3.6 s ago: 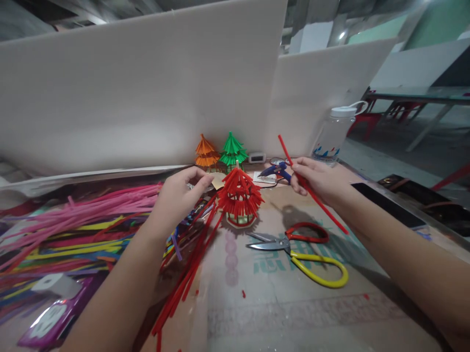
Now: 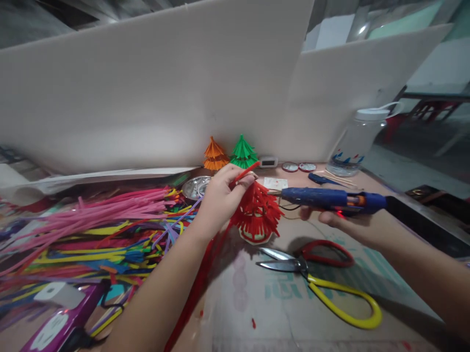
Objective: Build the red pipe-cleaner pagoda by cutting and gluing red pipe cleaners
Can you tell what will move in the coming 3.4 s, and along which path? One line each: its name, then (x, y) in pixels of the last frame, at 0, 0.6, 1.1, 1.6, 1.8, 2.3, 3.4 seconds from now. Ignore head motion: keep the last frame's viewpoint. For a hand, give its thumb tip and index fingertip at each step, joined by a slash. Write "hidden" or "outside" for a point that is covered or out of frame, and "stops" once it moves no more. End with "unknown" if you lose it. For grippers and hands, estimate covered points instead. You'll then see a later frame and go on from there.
blue hot glue gun: (332, 199) (314, 214) (310, 217) (309, 218) (308, 217) (308, 217) (306, 220)
right hand: (311, 214)/(308, 209) (297, 229)/(301, 215) (291, 233)/(298, 219) (291, 233)/(298, 220) (290, 232)/(299, 220) (290, 230)/(297, 219) (292, 237)/(297, 223)

